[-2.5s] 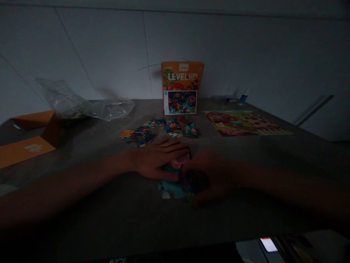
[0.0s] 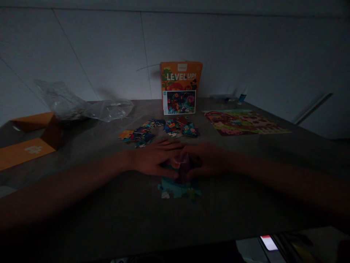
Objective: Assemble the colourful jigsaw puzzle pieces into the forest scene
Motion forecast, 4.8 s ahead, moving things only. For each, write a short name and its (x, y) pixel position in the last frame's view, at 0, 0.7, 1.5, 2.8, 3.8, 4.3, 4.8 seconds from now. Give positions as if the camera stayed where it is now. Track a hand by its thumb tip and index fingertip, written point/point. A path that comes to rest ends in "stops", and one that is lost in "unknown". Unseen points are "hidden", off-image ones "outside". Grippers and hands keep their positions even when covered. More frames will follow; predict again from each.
left hand: (178, 179)/(189, 154) (169, 147)/(173, 148) (163, 143)/(163, 147) (165, 143)/(169, 122) (152, 130)/(150, 120) (141, 127)/(138, 126) (144, 126)/(139, 126)
right hand: (185, 181)/(180, 161) (178, 153)/(176, 147) (176, 149)/(178, 147) (178, 143)/(170, 133) (180, 140)/(175, 139) stops

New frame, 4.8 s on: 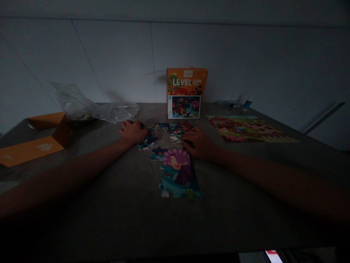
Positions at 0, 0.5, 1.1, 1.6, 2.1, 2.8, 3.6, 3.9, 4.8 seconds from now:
puzzle piece with yellow leaves: hidden hidden hidden hidden hidden hidden (154, 120) (152, 128) hidden
left hand: (148, 129)/(143, 128) (157, 133)/(158, 128) (150, 125)/(151, 115) (142, 129)/(145, 126) (151, 132)/(153, 126) (149, 132)/(153, 125) (150, 123)/(151, 124) (152, 127)/(151, 133) (168, 146)/(173, 146)

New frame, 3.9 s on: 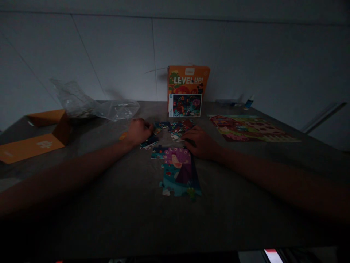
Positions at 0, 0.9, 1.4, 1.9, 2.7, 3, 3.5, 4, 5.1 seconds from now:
puzzle piece with yellow leaves: (153, 126) hidden hidden (159, 132) stops
light teal puzzle piece: hidden hidden hidden (191, 131) (189, 133) (187, 134) (186, 131) (179, 137) (163, 125)
left hand: (153, 125)/(152, 132) (169, 145)/(174, 145) (167, 141)/(175, 139) (146, 127)/(147, 127) (159, 134)/(163, 132) (163, 137)/(173, 130) (165, 143)/(178, 133) (171, 147)/(178, 131) (166, 132)/(158, 126)
right hand: (185, 143)/(180, 142) (182, 141)/(179, 142) (183, 142)/(178, 142) (190, 134)/(189, 126) (187, 137)/(186, 126) (187, 136)/(179, 126) (188, 131)/(183, 128) (184, 135)/(182, 132) (195, 126)/(194, 121)

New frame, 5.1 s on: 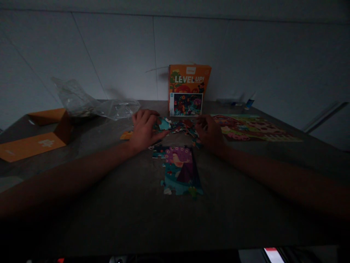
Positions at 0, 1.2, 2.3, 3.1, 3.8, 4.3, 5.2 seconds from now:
puzzle piece with yellow leaves: (160, 131) (160, 131) (160, 131) (165, 133) (181, 141) (180, 142) (182, 135)
left hand: (168, 131)/(159, 125) (166, 142)/(180, 135) (154, 127)/(152, 129) (163, 136)/(160, 129) (172, 139)/(173, 136) (172, 141)/(173, 138) (174, 190)/(196, 171)
right hand: (196, 125)/(195, 120) (183, 139)/(184, 123) (188, 136)/(187, 128) (187, 136)/(185, 130) (185, 140)/(179, 138) (185, 142)/(178, 137) (187, 136)/(182, 132)

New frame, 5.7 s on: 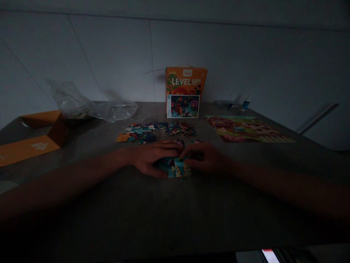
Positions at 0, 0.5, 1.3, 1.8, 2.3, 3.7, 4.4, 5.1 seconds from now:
puzzle piece with yellow leaves: (179, 168) (182, 184) (185, 192) (186, 191) (186, 192) (185, 191) (185, 191) (191, 197)
left hand: (166, 179)/(184, 161) (174, 184)/(182, 165) (175, 194)/(186, 163) (175, 194)/(186, 163) (175, 193)/(185, 164) (177, 182)/(181, 166) (171, 151)/(180, 147) (173, 157)/(181, 153)
right hand: (185, 163)/(181, 160) (184, 179)/(183, 174) (185, 187)/(177, 179) (186, 188)/(177, 180) (186, 188)/(178, 180) (186, 181)/(187, 182) (185, 189)/(174, 181) (187, 146)/(183, 140)

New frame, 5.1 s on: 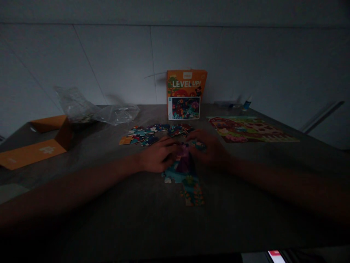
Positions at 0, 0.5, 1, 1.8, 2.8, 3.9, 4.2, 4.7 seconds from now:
red patterned puzzle piece: hidden (187, 128) (181, 124) (175, 129) (173, 134) (173, 137) (174, 137) (175, 139)
left hand: (175, 158)/(183, 154) (167, 145)/(173, 132) (171, 147)/(174, 124) (174, 152)/(183, 130) (172, 152)/(186, 141) (173, 153)/(182, 146) (173, 151)/(180, 141) (170, 148)/(174, 124)
right hand: (188, 147)/(185, 141) (186, 126)/(189, 124) (181, 129)/(183, 115) (178, 144)/(174, 127) (181, 144)/(172, 135) (178, 149)/(169, 139) (177, 146)/(171, 134) (178, 146)/(174, 133)

